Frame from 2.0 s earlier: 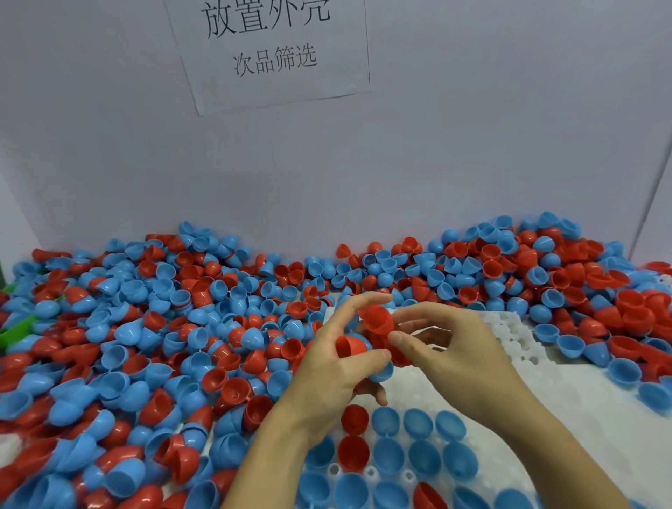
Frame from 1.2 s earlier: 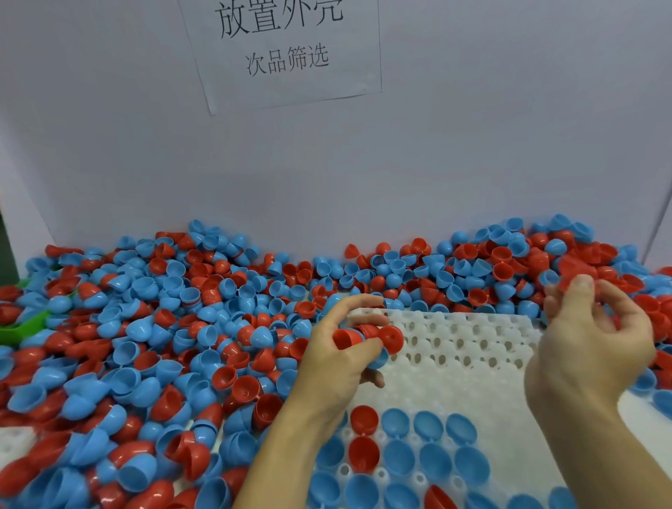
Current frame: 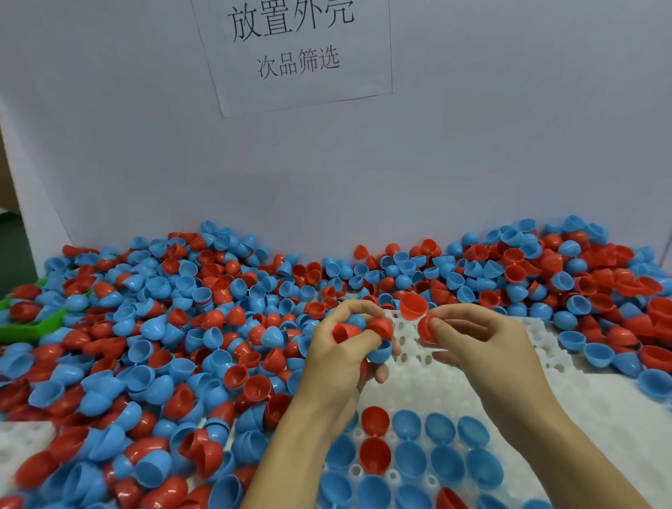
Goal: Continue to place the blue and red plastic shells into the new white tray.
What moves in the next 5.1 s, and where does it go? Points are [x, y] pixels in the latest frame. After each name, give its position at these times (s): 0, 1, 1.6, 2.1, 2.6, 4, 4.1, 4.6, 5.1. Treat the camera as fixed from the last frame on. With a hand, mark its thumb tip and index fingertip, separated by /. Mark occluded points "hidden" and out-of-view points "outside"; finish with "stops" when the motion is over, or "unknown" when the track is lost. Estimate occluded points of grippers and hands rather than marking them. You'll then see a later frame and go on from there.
small handful of red and blue shells: [365, 339] [381, 350] [380, 350] [380, 361] [258, 317] [375, 358] [375, 358] [392, 370] [394, 364]
red hinged plastic shell: [420, 318] [427, 319] [405, 322] [412, 339] [435, 332] [523, 465] stops
blue hinged plastic shell: hidden hidden hidden hidden hidden hidden hidden [395, 346] [404, 328]
left hand: [389, 334]/[392, 318] [400, 337]/[411, 319] [403, 331]/[413, 320] [401, 348]/[411, 344] [253, 278]/[266, 282] [396, 336]/[392, 338] [396, 336]/[392, 338] [424, 366]/[432, 321] [428, 359]/[413, 277]
right hand: [424, 318]/[421, 317] [425, 303]/[421, 329] [404, 323]/[404, 333] [415, 355]/[394, 333] [426, 337]/[427, 327] [497, 461]/[497, 435] [497, 449]/[493, 433] [405, 348]/[399, 336] [425, 329]/[416, 321]

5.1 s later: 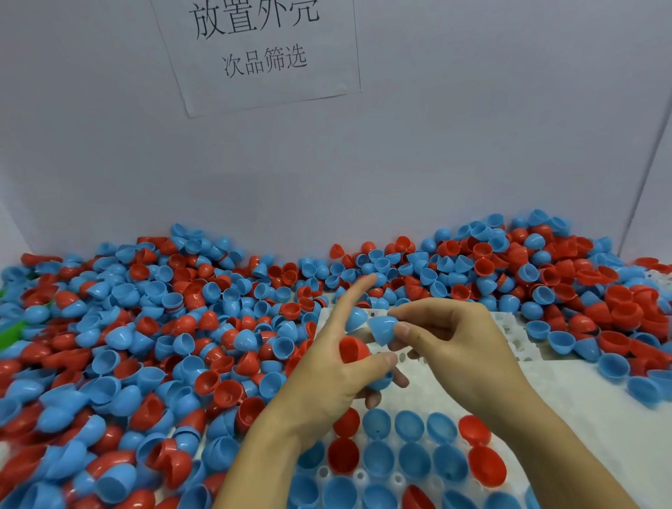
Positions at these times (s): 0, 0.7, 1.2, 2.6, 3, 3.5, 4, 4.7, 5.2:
small handful of red and blue shells: [362, 361] [341, 345] [347, 350] [341, 356] [339, 359] [362, 374] [354, 365] hidden hidden
blue hinged plastic shell: [372, 325] [367, 321] [381, 326] [520, 457] stops
red hinged plastic shell: hidden hidden hidden hidden [336, 361] [355, 375] [355, 365] [414, 336] [403, 338]
left hand: [396, 354]/[379, 274] [370, 323]/[374, 323] [380, 321]/[388, 326] [375, 327]/[376, 326] [361, 317]/[365, 326] [383, 340]/[410, 334] [374, 321]/[389, 334] [258, 292]/[214, 291] [379, 322]/[380, 313]
right hand: [394, 325]/[384, 318] [378, 323]/[374, 305] [386, 332]/[373, 314] [511, 455]/[504, 448] [490, 420]/[488, 413] [368, 365]/[363, 359] [347, 358]/[342, 345] [395, 333]/[400, 318] [394, 336]/[395, 307]

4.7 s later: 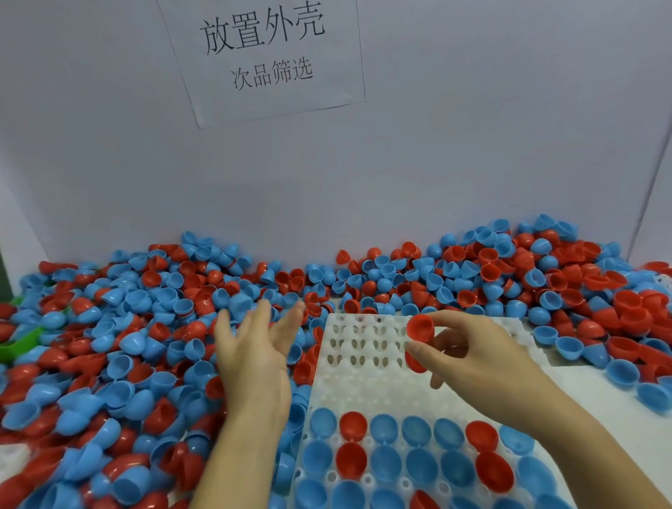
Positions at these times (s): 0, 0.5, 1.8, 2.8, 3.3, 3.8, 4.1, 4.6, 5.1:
red hinged plastic shell: [419, 342] [408, 343] [396, 358] [568, 466] [565, 465] [568, 453] stops
left hand: [266, 298]/[223, 297] [385, 328]/[386, 319] [389, 334]/[392, 325] [381, 333]/[387, 324] [367, 331]/[374, 326] [268, 308]/[270, 297] [291, 344]/[286, 321] [299, 312]/[272, 286] [298, 309]/[281, 285]
right hand: [401, 339]/[406, 324] [400, 342]/[401, 313] [391, 355]/[379, 348] [555, 463]/[537, 447] [552, 458]/[540, 452] [429, 348]/[416, 349] [427, 347]/[413, 349] stops

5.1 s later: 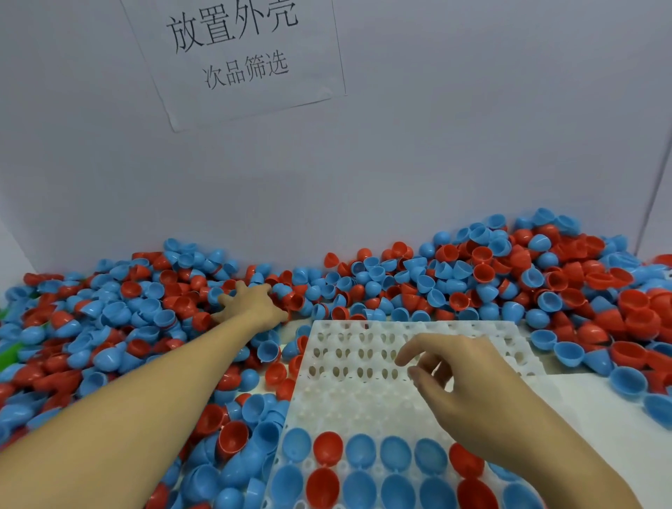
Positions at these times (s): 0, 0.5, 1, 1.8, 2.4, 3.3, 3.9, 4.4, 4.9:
large handful of red and blue shells: hidden [242, 277] [204, 281] [300, 346] [333, 354] [316, 357] [318, 358] [321, 360] [322, 364]
red hinged plastic shell: hidden hidden [191, 248] [299, 310] [355, 329] [409, 323] [369, 350] [469, 353] [603, 474]
left hand: [286, 316]/[268, 290] [258, 287]/[246, 280] [219, 263]/[222, 275] [324, 321]/[328, 337] [361, 336]/[362, 342] [324, 315]/[334, 326] [332, 312]/[336, 327] [329, 315]/[338, 327] [327, 316]/[342, 335]
right hand: [405, 360]/[391, 361] [407, 358]/[392, 359] [403, 363]/[388, 368] [367, 341]/[360, 333] [360, 343]/[343, 324] [411, 326]/[406, 316] [386, 331]/[361, 336] [468, 347]/[481, 321] [599, 472]/[572, 450]

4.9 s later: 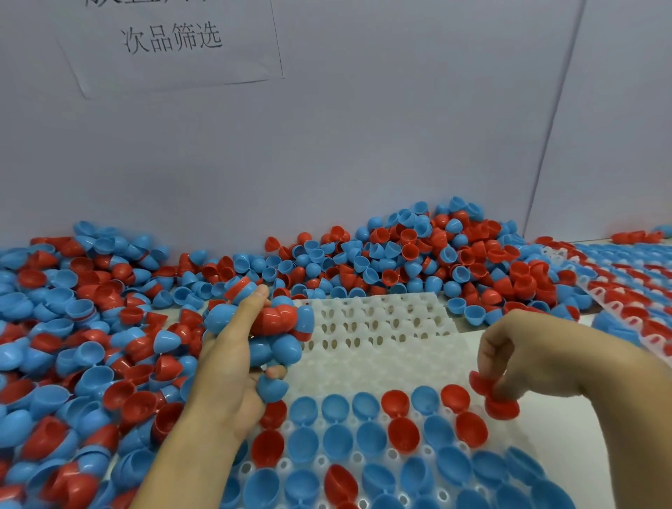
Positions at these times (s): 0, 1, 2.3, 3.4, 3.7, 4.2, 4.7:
large handful of red and blue shells: [266, 329] [264, 329] [189, 329] [202, 330] stops
red plastic half shell: hidden hidden [305, 380] [382, 285] [348, 311] [328, 314] hidden
left hand: [270, 283]/[284, 301] [265, 283]/[281, 303] [175, 281]/[190, 303] [187, 287]/[206, 308] [190, 285]/[208, 307] stops
right hand: [492, 397]/[474, 383] [461, 385]/[448, 374] [287, 379]/[289, 362] [370, 293]/[372, 280] [337, 288]/[334, 316] [313, 319]/[305, 277] [315, 324]/[300, 301]

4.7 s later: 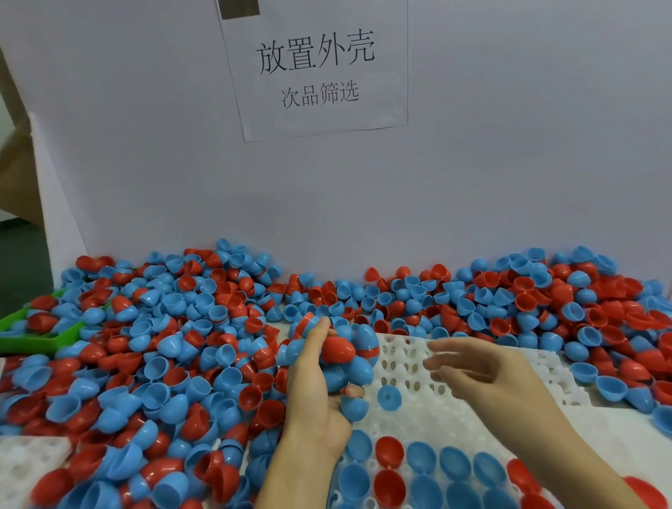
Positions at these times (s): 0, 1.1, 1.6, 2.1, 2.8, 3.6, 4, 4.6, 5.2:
large handful of red and blue shells: [336, 358] [334, 357] [336, 358] [339, 359] [362, 367] [356, 365] [313, 358] [311, 360] [299, 359]
blue plastic half shell: [390, 398] [420, 387] [487, 353] hidden hidden hidden hidden hidden hidden
blue hinged plastic shell: hidden hidden hidden hidden [431, 332] [417, 365] [437, 384] [397, 375] [362, 391]
red hinged plastic shell: hidden hidden hidden hidden [423, 366] [408, 421] [408, 421] [397, 423] [387, 427]
left hand: [328, 314]/[344, 339] [330, 316]/[344, 338] [334, 318]/[347, 338] [337, 318]/[350, 339] [378, 327]/[389, 349] [361, 318]/[375, 342] [307, 312]/[321, 332] [301, 314]/[316, 333] [289, 313]/[305, 336]
right hand: [436, 369]/[424, 343] [404, 383]/[406, 382] [454, 370]/[465, 301] [443, 361]/[444, 316] [449, 341]/[435, 327] [424, 369]/[424, 383] [452, 380]/[448, 367] [409, 368]/[372, 366] [364, 380]/[353, 373]

